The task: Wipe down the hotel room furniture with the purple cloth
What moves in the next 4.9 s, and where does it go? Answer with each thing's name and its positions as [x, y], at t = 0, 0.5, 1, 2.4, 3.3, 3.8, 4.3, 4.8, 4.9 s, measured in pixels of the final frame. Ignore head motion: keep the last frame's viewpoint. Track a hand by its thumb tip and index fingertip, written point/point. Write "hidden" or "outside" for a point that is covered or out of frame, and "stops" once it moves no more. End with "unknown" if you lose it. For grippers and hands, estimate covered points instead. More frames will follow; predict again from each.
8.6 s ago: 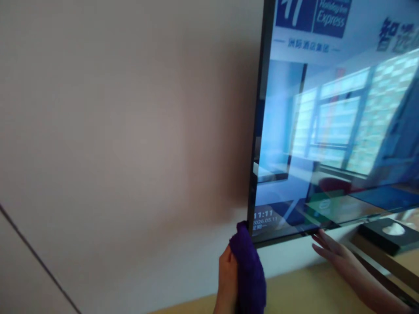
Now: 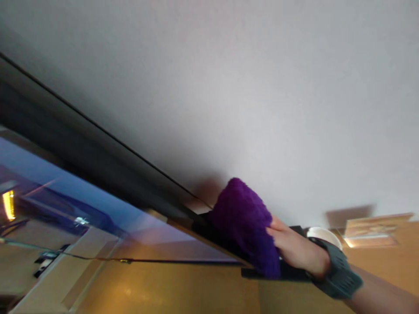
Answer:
purple cloth: [244, 222] outside outside [218, 277] [228, 313] outside outside stops
black tissue box: [288, 262] [288, 262] [288, 262] [292, 290] outside outside [315, 311] [319, 312] outside
stack of white tissues: [271, 250] [271, 250] [271, 250] [286, 285] outside outside [309, 306] [308, 298] [303, 297]
right hand: [248, 231]/[231, 220] outside [320, 299]/[307, 268] outside/[289, 300] outside outside/[324, 311] outside outside outside

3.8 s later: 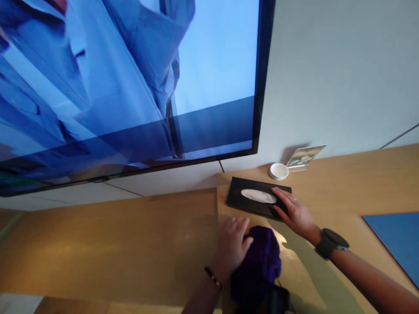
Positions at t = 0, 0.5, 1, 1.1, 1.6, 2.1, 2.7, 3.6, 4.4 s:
black tissue box: [259, 199] [264, 199] [266, 198] [267, 200] [264, 198] [263, 195] [262, 188] stops
stack of white tissues: [258, 196] [261, 196] [263, 191] [261, 191] [264, 203] [264, 203] [262, 197] stops
left hand: [252, 238]/[251, 218] [243, 214]/[246, 197] [249, 215]/[248, 195] [249, 215]/[248, 195] [243, 188]/[237, 174] [240, 177]/[230, 170] [241, 190]/[230, 181] [242, 194]/[245, 194] [241, 193]/[244, 188]
right hand: [276, 206]/[274, 189] [291, 222]/[297, 203] [290, 215]/[293, 208] [290, 214]/[292, 208] [284, 213]/[290, 202] [288, 205]/[283, 195] [282, 199]/[278, 195] [275, 204]/[278, 203] [278, 205]/[281, 198]

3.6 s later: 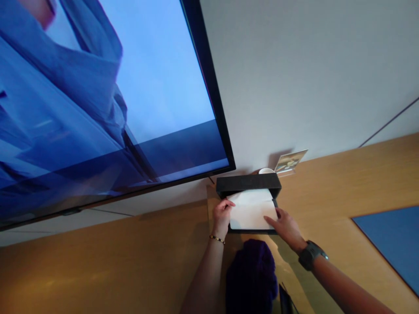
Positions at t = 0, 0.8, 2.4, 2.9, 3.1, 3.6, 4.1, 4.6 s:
purple cloth: [252, 276] [252, 276] [252, 276] [252, 276] [249, 270] [270, 213] [226, 221] [236, 217]
stack of white tissues: [253, 211] [254, 212] [254, 216] [294, 219] [314, 221] [385, 226] stops
left hand: [231, 208]/[235, 207] [230, 207]/[233, 202] [239, 214]/[236, 213] [314, 242]/[297, 216] [289, 289]/[276, 249] [275, 227]/[282, 211] [229, 215]/[227, 204] [239, 218]/[234, 206]

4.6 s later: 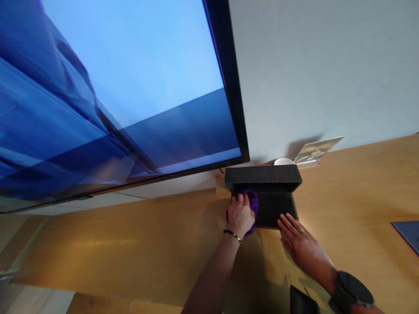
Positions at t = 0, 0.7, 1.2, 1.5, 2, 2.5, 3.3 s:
purple cloth: [246, 209] [248, 212] [248, 218] [252, 226] [254, 219] [261, 225] [275, 235]
left hand: [249, 211]/[244, 197] [248, 189]/[246, 191] [246, 192]/[247, 193] [246, 206]/[245, 207] [255, 194]/[255, 194] unknown
right hand: [283, 237]/[279, 222] [264, 183]/[258, 169] stops

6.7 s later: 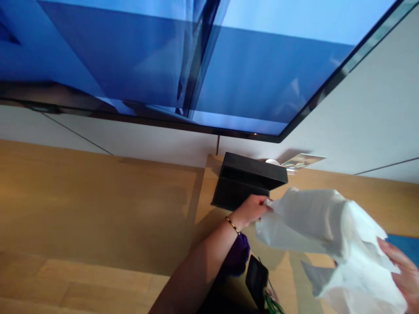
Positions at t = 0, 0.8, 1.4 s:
stack of white tissues: [340, 244] [287, 203] [279, 214]
left hand: [276, 211]/[276, 209] [240, 182]/[251, 171] [232, 188]/[236, 182]
right hand: [365, 250]/[369, 239] [314, 206]/[315, 201] [296, 206]/[296, 202]

